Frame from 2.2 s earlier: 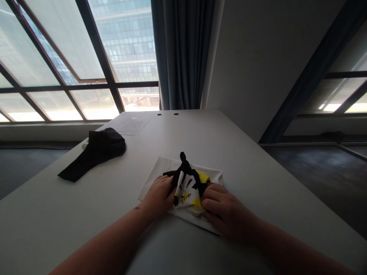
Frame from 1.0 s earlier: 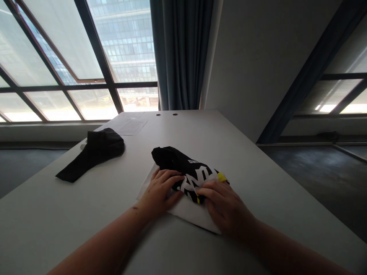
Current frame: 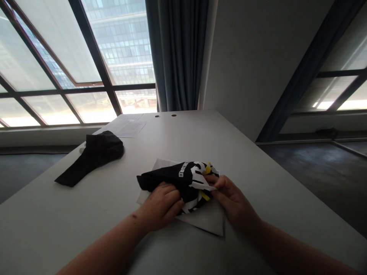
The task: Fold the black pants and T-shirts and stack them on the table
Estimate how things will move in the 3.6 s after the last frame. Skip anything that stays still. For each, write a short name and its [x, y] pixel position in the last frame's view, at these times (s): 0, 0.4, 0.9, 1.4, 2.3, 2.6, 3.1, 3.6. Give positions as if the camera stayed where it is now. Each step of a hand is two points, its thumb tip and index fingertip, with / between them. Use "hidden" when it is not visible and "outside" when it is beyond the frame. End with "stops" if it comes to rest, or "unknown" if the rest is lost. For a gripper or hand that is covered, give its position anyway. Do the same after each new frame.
black T-shirt with white and yellow print: [180, 182] [176, 190] [180, 197] [179, 188] [183, 193] stops
left hand: [181, 201]/[177, 207] [182, 203]/[182, 202] [182, 208]/[186, 207] unknown
right hand: [211, 188]/[216, 192] [211, 188]/[210, 188] [208, 213]/[209, 216] [225, 173]/[228, 182] [202, 200]/[193, 188] [207, 202]/[201, 201] [211, 205]/[214, 206] [212, 201]/[217, 205]

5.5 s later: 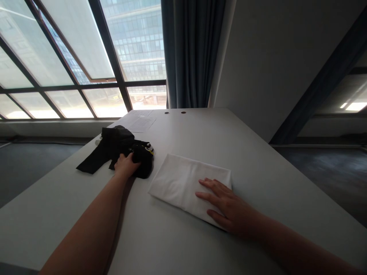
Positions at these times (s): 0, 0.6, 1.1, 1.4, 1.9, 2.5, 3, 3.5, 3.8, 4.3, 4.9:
black T-shirt with white and yellow print: [138, 159] [113, 152] [92, 145] [97, 153] [102, 152] stops
right hand: [209, 210]/[196, 196] [209, 212]/[196, 196] [209, 212]/[196, 196] [209, 219]/[196, 196] [214, 213]/[199, 195] [208, 218]/[197, 195] stops

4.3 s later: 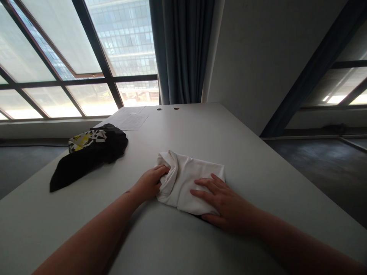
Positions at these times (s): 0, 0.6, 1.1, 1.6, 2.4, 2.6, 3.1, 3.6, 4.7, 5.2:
white T-shirt: [189, 182] [188, 182] [183, 175] [183, 155] [187, 182] [188, 182] [199, 183] [188, 168] [174, 181] [178, 183]
left hand: [163, 182]/[172, 177] [163, 185]/[169, 185] [154, 166]/[158, 159] [125, 150]/[125, 155] [160, 168]/[162, 165] [159, 166]/[161, 165] [172, 176]/[172, 181] [134, 151]/[125, 162] [129, 157]/[129, 155] [166, 175]/[169, 172]
right hand: [204, 217]/[190, 193] [203, 216]/[190, 194] [208, 192]/[209, 200] [248, 152]/[249, 161] [207, 189]/[224, 199] [208, 197]/[214, 204] [203, 219]/[194, 212] [231, 187]/[236, 196] [204, 208]/[197, 201] [204, 207]/[198, 200]

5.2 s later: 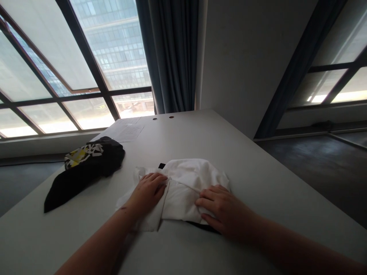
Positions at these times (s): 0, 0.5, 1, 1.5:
left hand: [163, 185]/[167, 182] [131, 161]/[129, 164] [164, 184]/[169, 177] [178, 202]/[186, 194]
right hand: [202, 215]/[196, 209] [203, 205]/[198, 203] [208, 195]/[203, 182] [209, 192]/[207, 182]

